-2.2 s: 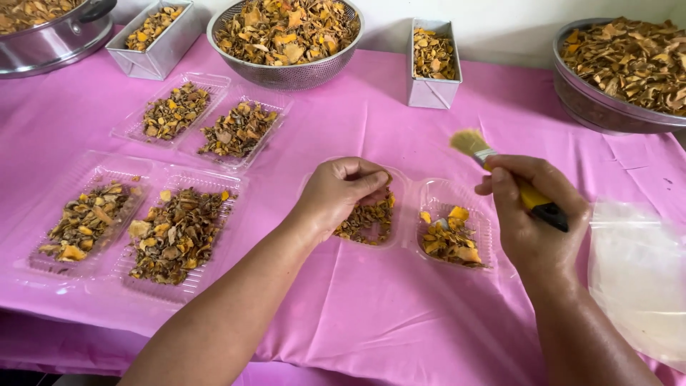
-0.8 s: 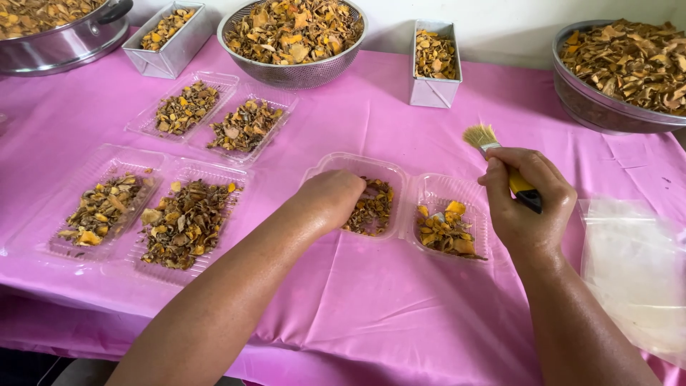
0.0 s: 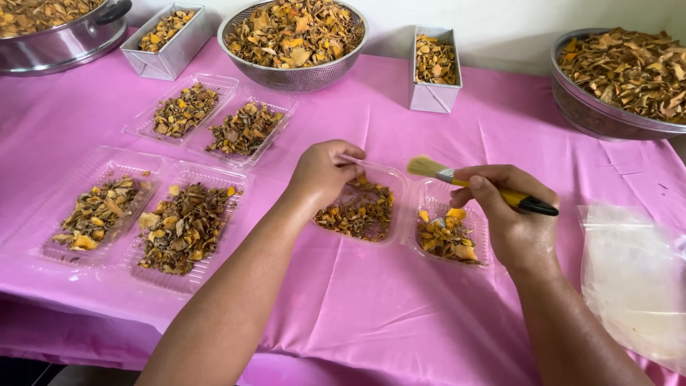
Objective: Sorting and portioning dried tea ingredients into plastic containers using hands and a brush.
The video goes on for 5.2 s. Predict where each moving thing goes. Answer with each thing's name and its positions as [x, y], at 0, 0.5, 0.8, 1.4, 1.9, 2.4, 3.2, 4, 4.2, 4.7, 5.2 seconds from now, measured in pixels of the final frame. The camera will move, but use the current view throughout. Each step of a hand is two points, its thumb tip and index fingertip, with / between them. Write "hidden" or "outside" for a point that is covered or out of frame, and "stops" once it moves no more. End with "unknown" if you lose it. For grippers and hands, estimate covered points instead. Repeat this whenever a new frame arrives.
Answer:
yellow-handled paintbrush: [482, 187] [463, 201] [468, 190] [451, 189] [487, 192] [514, 176] [514, 170] [512, 183] [520, 176] [519, 176] [501, 186]
small orange dried tea chip: hidden hidden [403, 183] [419, 194] [397, 180] hidden hidden hidden hidden hidden hidden
left hand: [362, 172]/[366, 160] [378, 175]/[377, 161] [397, 176]/[394, 162] [415, 196]/[417, 191] [394, 179]/[395, 175] [445, 214]/[443, 217] [418, 211]/[440, 212] [360, 223]/[359, 222] [369, 222]/[368, 217] [348, 217]/[363, 219] [392, 172]/[397, 171]
right hand: [471, 178]/[462, 176] [451, 194]/[440, 189] [444, 192]/[443, 182] [432, 203]/[426, 190] [476, 189]/[461, 186] [505, 166]/[492, 163] [493, 178]/[489, 167] [499, 195]/[489, 183] [501, 190]/[497, 177] [505, 186]/[495, 170] [492, 179]/[478, 170]

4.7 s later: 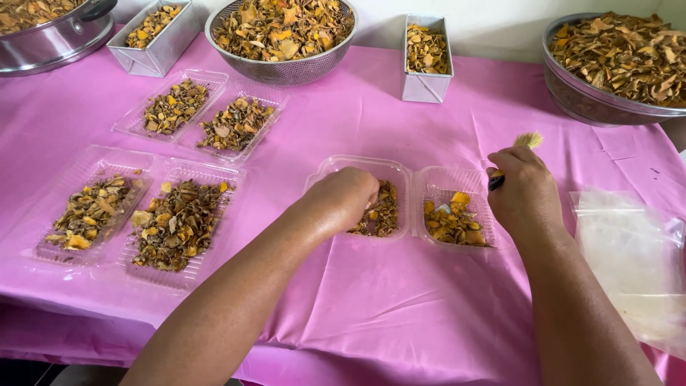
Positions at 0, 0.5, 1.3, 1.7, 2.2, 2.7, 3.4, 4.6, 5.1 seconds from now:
yellow-handled paintbrush: [512, 163] [493, 172] [497, 167] [539, 151] [527, 153] [523, 156] [473, 175] [520, 154] [521, 154]
tiny dried tea piece: hidden [388, 159] [388, 165] [460, 190] hidden hidden hidden hidden hidden
left hand: [342, 208]/[357, 210] [385, 162]/[390, 161] [388, 165]/[392, 165] [458, 189]/[452, 192] [365, 216]/[372, 215] [354, 210]/[359, 214] [382, 167]/[374, 147] [336, 217]/[370, 210] [352, 210]/[365, 210]
right hand: [499, 174]/[489, 158] [483, 166]/[470, 157] [485, 160]/[477, 155] [536, 138]/[522, 140] [523, 141]/[512, 144] [516, 144]/[506, 147] [467, 169]/[454, 168] [517, 139]/[506, 142] [517, 141]/[505, 145]

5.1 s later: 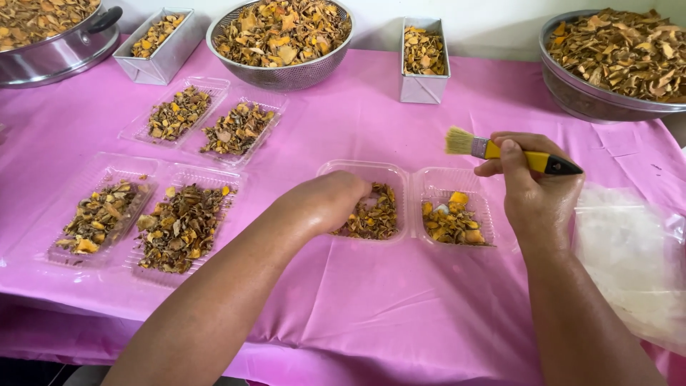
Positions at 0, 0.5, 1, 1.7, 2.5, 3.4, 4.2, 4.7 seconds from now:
yellow-handled paintbrush: [512, 153] [505, 157] [498, 160] [463, 193] [449, 181] [460, 179] [459, 190] [516, 155]
flat yellow dried tea slice: hidden hidden hidden [384, 185] [387, 180] [390, 170] [383, 168] [430, 179]
left hand: [349, 212]/[362, 211] [345, 200]/[355, 203] [357, 193]/[363, 209] [380, 187]/[386, 196] [387, 184]/[392, 197] [384, 181]/[385, 179] [380, 175]/[381, 173] [424, 187]/[423, 187]
right hand: [508, 140]/[497, 144] [500, 142]/[490, 147] [492, 148]/[483, 153] [440, 193]/[430, 194] [433, 186]/[427, 174] [450, 188]/[438, 183] [454, 192]/[438, 186] [518, 145]/[507, 146]

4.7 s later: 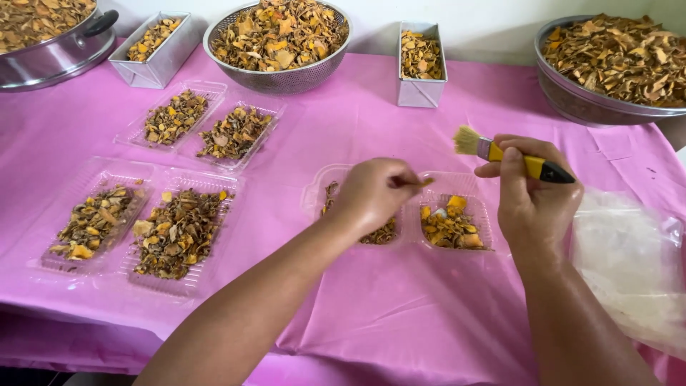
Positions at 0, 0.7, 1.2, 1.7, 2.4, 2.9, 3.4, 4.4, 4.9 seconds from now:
yellow-handled paintbrush: [512, 158] [496, 162] [491, 165] [459, 185] [455, 185] [428, 191] [454, 195] [513, 159] [513, 160]
small yellow dried tea piece: hidden hidden hidden [374, 187] [378, 180] [405, 193] [381, 182] [441, 191] hidden
left hand: [421, 190]/[420, 190] [353, 200]/[354, 219] [341, 203]/[357, 205] [367, 194]/[374, 167] [375, 187]/[376, 147] [399, 198]/[408, 177] [381, 182]/[383, 185] [441, 193]/[436, 193] [344, 200]/[356, 210]
right hand: [514, 148]/[503, 148] [495, 153]/[483, 157] [489, 158]/[478, 161] [462, 186]/[445, 179] [435, 191]/[430, 182] [414, 196]/[406, 197] [442, 197]/[435, 184] [512, 145]/[504, 149] [509, 147]/[500, 152]

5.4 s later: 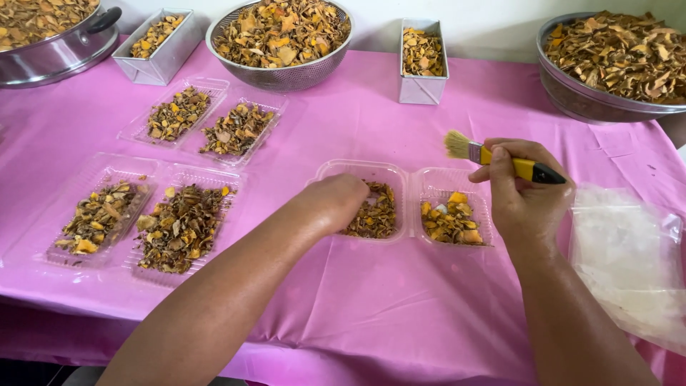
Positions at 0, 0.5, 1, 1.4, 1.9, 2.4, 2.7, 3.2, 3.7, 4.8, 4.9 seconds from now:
yellow-handled paintbrush: [504, 160] [499, 164] [475, 178] [429, 197] [446, 200] [426, 199] [448, 182] [466, 186] [534, 152] [521, 155] [520, 156]
small brown dried tea piece: hidden hidden hidden [367, 183] [376, 184] [374, 177] [372, 172] [375, 166] [398, 175] hidden hidden
left hand: [353, 204]/[352, 220] [352, 189]/[368, 184] [362, 187]/[369, 175] [372, 185]/[372, 167] [372, 184]/[373, 164] [368, 176]/[368, 157] [373, 174]/[371, 156] [371, 166]/[369, 147] [395, 175]/[394, 157] [367, 218]/[367, 209] [369, 213]/[365, 208]
right hand: [500, 148]/[491, 154] [496, 152]/[486, 160] [467, 168]/[458, 168] [428, 195]/[424, 190] [429, 197]/[425, 194] [420, 201]/[415, 195] [440, 182]/[434, 177] [469, 173]/[459, 174] [534, 142]/[527, 145] [521, 143]/[510, 145] [520, 144]/[510, 146]

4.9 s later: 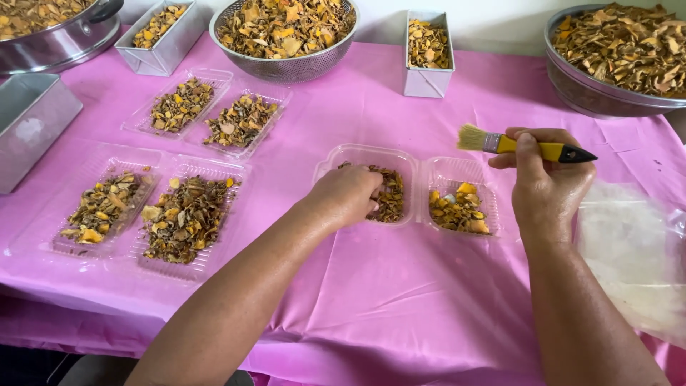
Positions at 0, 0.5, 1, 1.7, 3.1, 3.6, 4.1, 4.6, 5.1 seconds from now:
yellow-handled paintbrush: [525, 147] [504, 155] [489, 165] [486, 165] [433, 177] [436, 180] [445, 192] [497, 162] [519, 147]
small yellow dried tea flake: hidden hidden hidden hidden [412, 173] [416, 188] [379, 153] [385, 152] hidden
left hand: [372, 205]/[368, 200] [367, 196]/[370, 194] [346, 200]/[363, 200] [355, 176]/[366, 172] [406, 171]/[412, 167] [415, 187]/[419, 186] [378, 148]/[383, 150] [380, 148]/[384, 155] [412, 182]/[434, 181]
right hand: [525, 135]/[515, 137] [502, 143]/[493, 148] [484, 154]/[478, 158] [479, 155]/[472, 160] [416, 184]/[415, 170] [428, 182]/[418, 181] [437, 189]/[427, 184] [490, 159]/[480, 159] [518, 145]/[506, 142]

